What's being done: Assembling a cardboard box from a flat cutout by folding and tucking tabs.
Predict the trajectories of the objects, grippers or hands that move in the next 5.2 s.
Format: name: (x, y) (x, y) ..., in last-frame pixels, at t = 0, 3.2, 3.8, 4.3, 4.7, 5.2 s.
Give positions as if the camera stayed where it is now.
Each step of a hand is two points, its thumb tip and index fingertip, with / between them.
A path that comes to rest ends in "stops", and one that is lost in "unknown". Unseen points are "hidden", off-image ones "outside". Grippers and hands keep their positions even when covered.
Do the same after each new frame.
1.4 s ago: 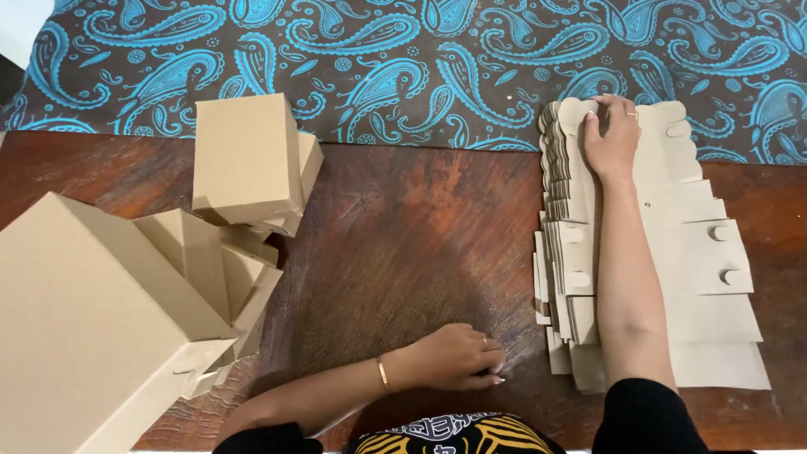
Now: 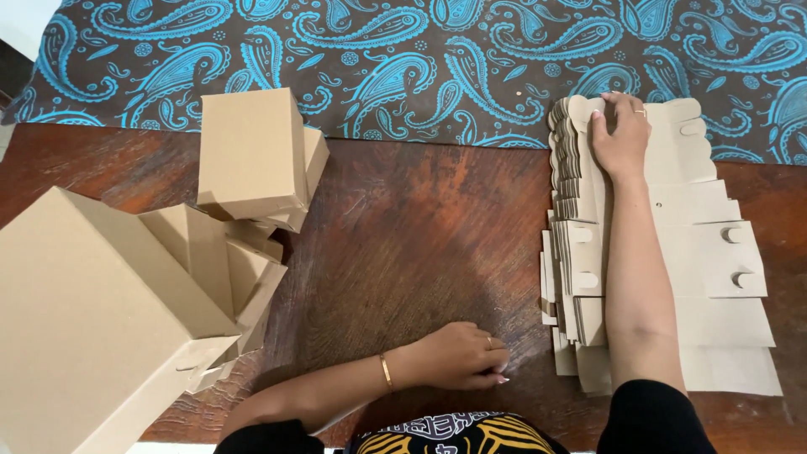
flat scalloped cardboard box cutout: (672, 240) (605, 191) (528, 138) (522, 151) (515, 154) (510, 149)
left hand: (502, 379)/(488, 368) (541, 188)/(562, 177) (475, 163)/(480, 155) (461, 171)/(455, 176) (458, 172)/(453, 176) (451, 166)/(450, 170)

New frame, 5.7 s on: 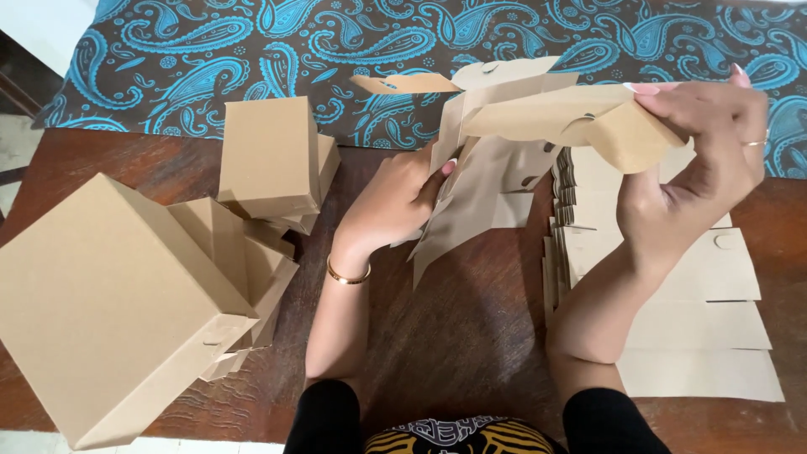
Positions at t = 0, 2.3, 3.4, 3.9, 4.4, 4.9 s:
flat scalloped cardboard box cutout: (504, 155) (626, 163) (528, 181) (460, 193) (456, 197) (452, 199)
left hand: (448, 165)/(441, 177) (515, 149)/(512, 132) (396, 192)/(456, 186) (386, 254)/(369, 207) (391, 256)/(381, 216) (408, 260)/(376, 213)

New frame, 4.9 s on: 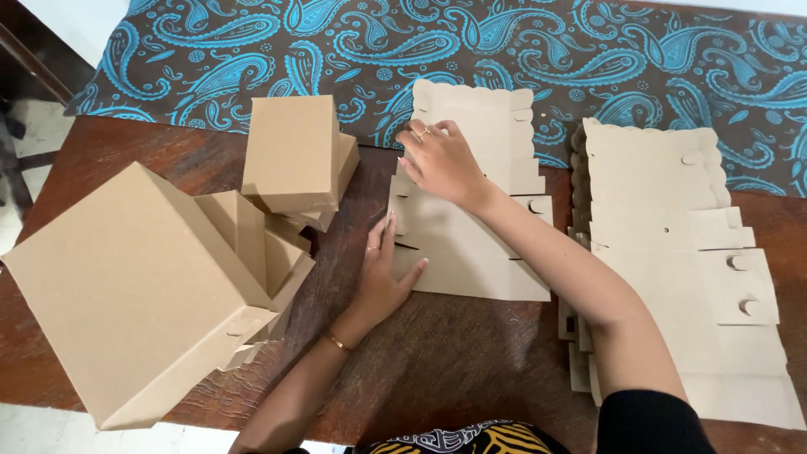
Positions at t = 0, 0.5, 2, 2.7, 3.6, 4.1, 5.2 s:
left hand: (424, 261)/(395, 213) (449, 303)/(424, 236) (451, 299)/(412, 237) (450, 299)/(413, 240) (446, 301)/(415, 241) stops
right hand: (404, 161)/(401, 140) (397, 257)/(401, 240) (398, 255)/(389, 243) (399, 256)/(390, 247) (400, 257)/(393, 248) stops

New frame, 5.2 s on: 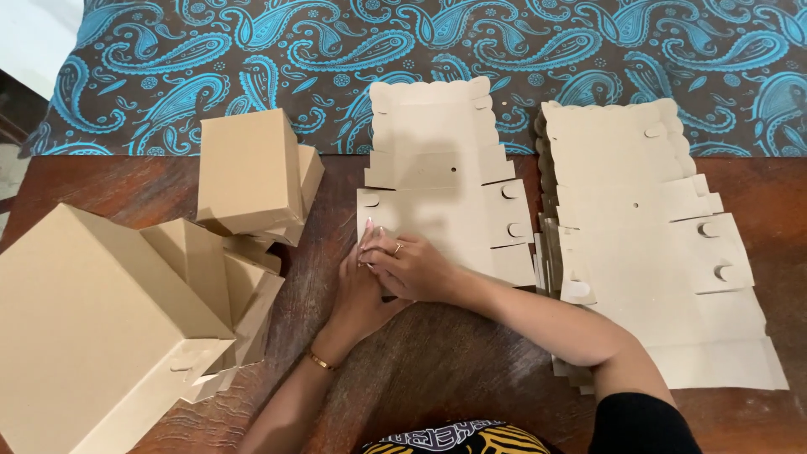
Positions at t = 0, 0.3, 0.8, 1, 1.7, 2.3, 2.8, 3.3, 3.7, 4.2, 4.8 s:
flat scalloped cardboard box cutout: (441, 189) (442, 189) (441, 189) (442, 190) (441, 190) (442, 193) (441, 193) (439, 193) (439, 193) (433, 197) (433, 226)
left hand: (417, 304)/(386, 243) (417, 303)/(385, 244) (418, 302)/(386, 242) (419, 302)/(385, 241) (418, 302)/(383, 240) (418, 301)/(383, 240) (415, 302)/(378, 233) (414, 304)/(378, 234) (407, 300)/(388, 242) (403, 285)/(398, 272) (403, 275)/(397, 253)
right hand: (371, 264)/(362, 260) (373, 263)/(365, 261) (371, 264)/(363, 262) (373, 264)/(364, 261) (370, 265)/(367, 264) (369, 266)/(365, 263) (366, 266)/(361, 264) (366, 266)/(365, 267) (364, 271)/(362, 265) (466, 317)/(462, 273) (483, 275)/(478, 257)

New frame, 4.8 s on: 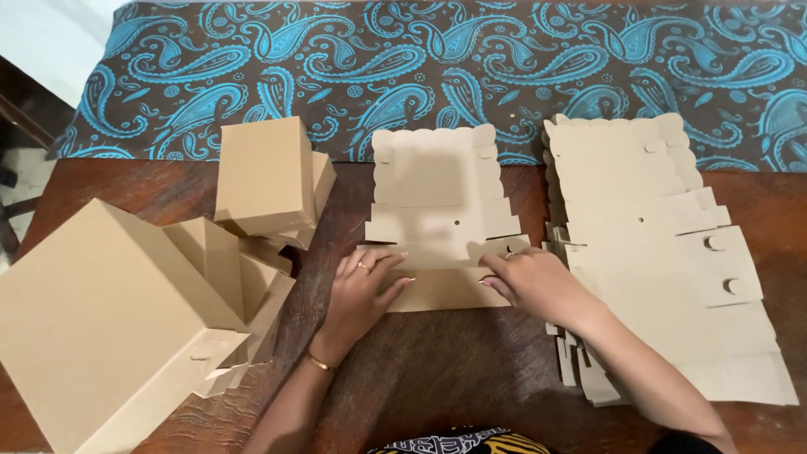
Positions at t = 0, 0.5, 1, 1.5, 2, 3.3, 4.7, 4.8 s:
left hand: (411, 280)/(405, 258) (429, 323)/(430, 272) (426, 313)/(429, 272) stops
right hand: (490, 282)/(485, 264) (453, 312)/(439, 274) (445, 309)/(436, 281) stops

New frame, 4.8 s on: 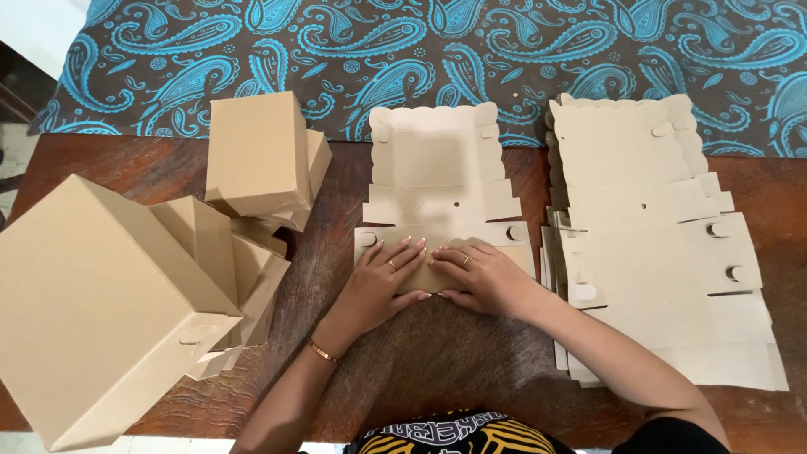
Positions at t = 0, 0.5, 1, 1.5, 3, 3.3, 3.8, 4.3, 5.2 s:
flat scalloped cardboard box cutout: (440, 213) (441, 208) (440, 206) (439, 179) stops
left hand: (424, 297)/(426, 255) (420, 278)/(419, 256) (413, 287)/(413, 238) (395, 255)/(399, 240) (399, 256)/(397, 229) (399, 257)/(398, 229) (399, 257)/(397, 230) (401, 257)/(397, 229) (393, 252)/(360, 208)
right hand: (442, 292)/(433, 265) (438, 284)/(434, 263) (445, 284)/(438, 249) (492, 249)/(495, 248) (454, 248)/(465, 247) (456, 249)/(465, 247) (454, 250)/(465, 250) (454, 251)/(465, 249) (487, 229)/(477, 220)

